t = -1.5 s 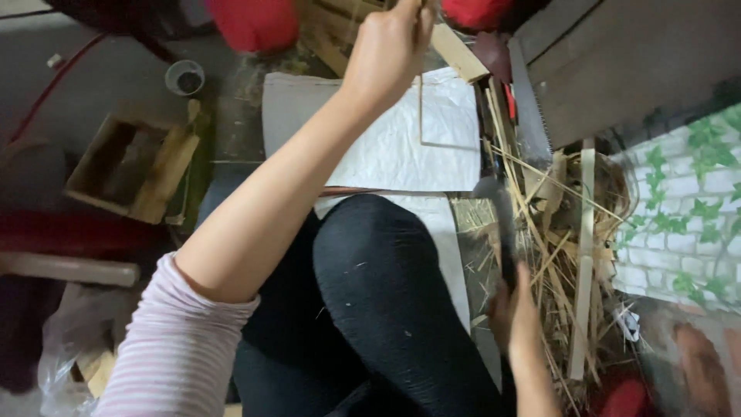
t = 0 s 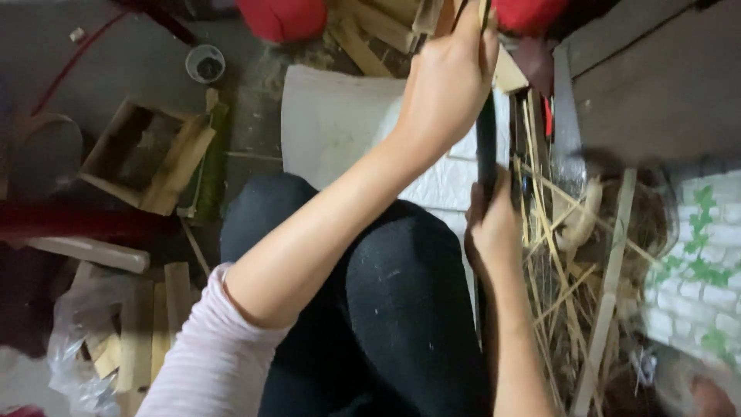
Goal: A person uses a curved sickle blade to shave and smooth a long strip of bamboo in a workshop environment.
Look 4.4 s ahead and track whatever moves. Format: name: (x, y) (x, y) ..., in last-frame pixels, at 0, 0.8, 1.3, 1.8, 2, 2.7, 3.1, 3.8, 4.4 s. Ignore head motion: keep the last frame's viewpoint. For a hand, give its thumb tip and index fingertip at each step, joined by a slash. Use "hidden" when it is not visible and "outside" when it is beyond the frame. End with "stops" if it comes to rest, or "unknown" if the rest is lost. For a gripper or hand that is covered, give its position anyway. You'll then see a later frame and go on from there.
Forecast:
curved sickle: (487, 162) (468, 162) (509, 167) (503, 148) (487, 149) (485, 157) (616, 189) (378, 287) (356, 339)
long thin bamboo strip: (483, 23) (463, 14) (504, 60) (483, 42) (484, 40) (485, 53) (317, 29) (225, 295) (242, 300)
left hand: (487, 25)/(480, 22) (477, 17)/outside (529, 18)/(482, 55) (485, 19)/(491, 14) (480, 24)/outside (481, 27)/(478, 26) outside (135, 317)/(165, 292) (259, 299)/(227, 300)
right hand: (476, 182)/(485, 162) (476, 187)/(475, 175) (495, 209)/(501, 193) (491, 194)/(493, 193) (483, 179)/(482, 175) (479, 180)/(474, 170) (586, 219)/(586, 200) (390, 357)/(394, 306) (365, 381)/(358, 355)

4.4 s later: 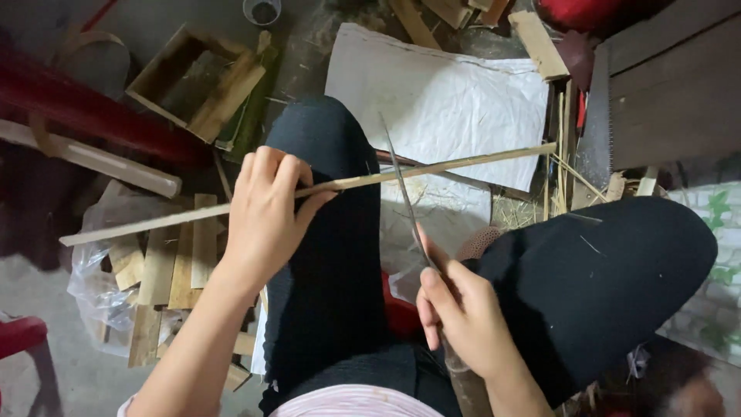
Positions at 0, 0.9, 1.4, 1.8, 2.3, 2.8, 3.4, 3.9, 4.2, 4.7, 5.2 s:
curved sickle: (417, 237) (415, 232) (671, 215) (413, 236) (455, 219) (709, 254) (381, 238) (394, 235) (404, 232) (393, 241) (385, 239)
long thin bamboo strip: (315, 189) (391, 217) (324, 230) (415, 179) (357, 199) (363, 195) (440, 166) (485, 175) (493, 177) (499, 177) (455, 198)
left hand: (328, 193)/(303, 184) (353, 233)/(367, 244) (301, 237)/(319, 244) (364, 208)/(377, 196) (350, 204)/(355, 193) (315, 217)/(333, 210) (374, 211)/(392, 203) (395, 237)/(406, 217) (395, 239)/(399, 238) (393, 251)/(402, 260) (349, 245)/(369, 245)
right hand: (425, 270)/(413, 255) (414, 271)/(419, 262) (629, 225)/(621, 208) (425, 302)/(426, 266) (437, 270)/(441, 250) (696, 260)/(668, 208) (396, 283)/(397, 229) (408, 276)/(412, 216) (416, 275)/(425, 216) (412, 282)/(421, 228) (401, 284)/(403, 246)

